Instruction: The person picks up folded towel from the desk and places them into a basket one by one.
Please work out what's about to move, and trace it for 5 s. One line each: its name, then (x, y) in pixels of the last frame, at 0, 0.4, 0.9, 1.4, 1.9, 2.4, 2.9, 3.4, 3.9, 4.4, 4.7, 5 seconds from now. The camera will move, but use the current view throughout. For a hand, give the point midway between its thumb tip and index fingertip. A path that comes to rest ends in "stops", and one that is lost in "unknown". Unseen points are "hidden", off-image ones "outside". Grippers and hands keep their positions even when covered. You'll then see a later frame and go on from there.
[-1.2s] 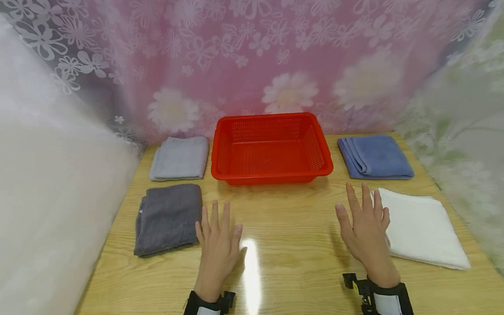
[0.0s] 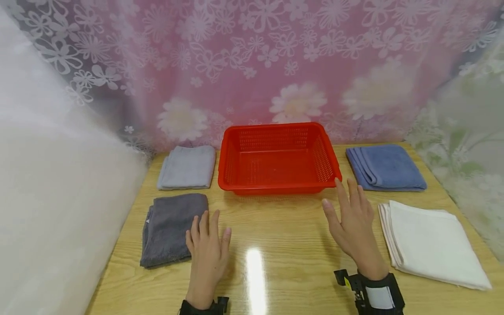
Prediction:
left hand: (228, 218) (224, 217) (212, 219) (201, 222) (194, 226) (192, 229) (194, 230) (197, 231) unknown
right hand: (332, 190) (324, 185) (317, 174) (313, 170) (310, 172) (309, 175) (308, 178) stops

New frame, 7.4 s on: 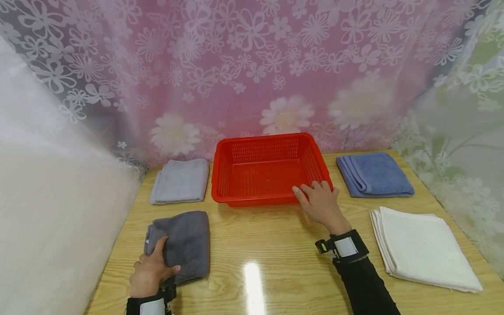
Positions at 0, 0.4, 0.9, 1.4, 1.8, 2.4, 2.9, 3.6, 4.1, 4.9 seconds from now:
dark gray folded towel: (176, 249) (180, 251) (186, 253) (192, 253) (195, 254) (203, 256) (211, 256) (212, 256) (222, 257) (232, 257)
left hand: (178, 251) (182, 252) (188, 255) (193, 256) (196, 257) (205, 257) (212, 258) (214, 258) (223, 257) (232, 257)

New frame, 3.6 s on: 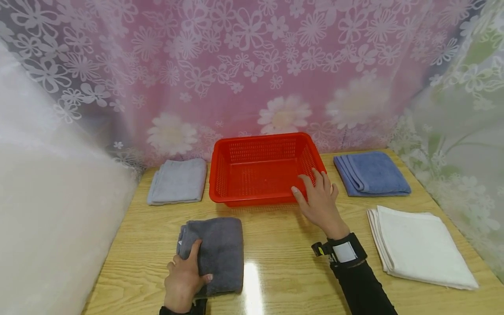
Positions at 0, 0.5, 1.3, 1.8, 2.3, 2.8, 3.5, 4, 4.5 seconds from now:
dark gray folded towel: (210, 256) (220, 257) (230, 257) (232, 258) (234, 258) (241, 260) (249, 261) stops
left hand: (212, 258) (221, 257) (230, 257) (232, 257) (234, 258) (241, 259) (249, 262) stops
right hand: (299, 183) (302, 182) (300, 188) (298, 197) (295, 208) (292, 218) (286, 229) (284, 237) (280, 238)

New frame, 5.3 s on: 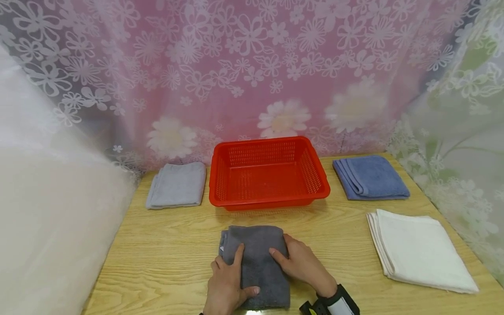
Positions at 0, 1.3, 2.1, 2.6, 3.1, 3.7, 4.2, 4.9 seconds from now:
dark gray folded towel: (254, 266) (268, 260) (270, 257) (269, 253) (268, 252) (270, 246) (270, 242) (272, 236)
left hand: (254, 266) (253, 246) (252, 240) (252, 237) (247, 235) (245, 233) (248, 231) (250, 226)
right hand: (280, 242) (281, 236) (282, 229) (283, 227) (285, 225) (287, 220) (287, 216) (290, 208)

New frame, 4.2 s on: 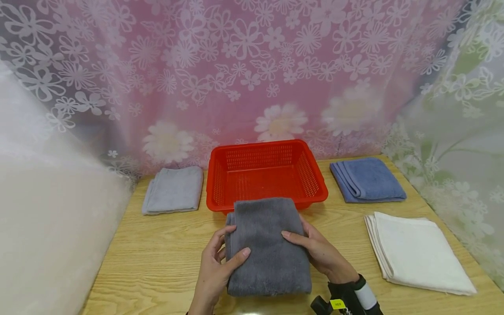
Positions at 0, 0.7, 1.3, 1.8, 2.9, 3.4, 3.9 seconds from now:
dark gray folded towel: (269, 247) (270, 240) (272, 234) (271, 225) (271, 204) (271, 195) (271, 186)
left hand: (246, 236) (248, 231) (250, 224) (249, 217) (251, 196) (251, 188) (254, 180)
right hand: (285, 220) (288, 212) (290, 206) (290, 200) (290, 183) (288, 174) (288, 169)

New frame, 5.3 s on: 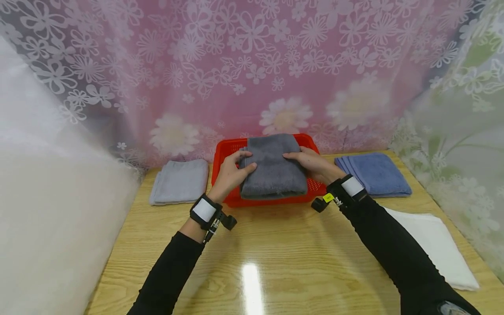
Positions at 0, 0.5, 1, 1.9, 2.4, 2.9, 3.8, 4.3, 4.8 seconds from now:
dark gray folded towel: (272, 167) (272, 164) (270, 161) (268, 161) (268, 166) (266, 171) (266, 174) stops
right hand: (288, 150) (288, 149) (287, 146) (282, 148) (282, 153) (282, 156) (283, 161) (287, 167) (289, 167)

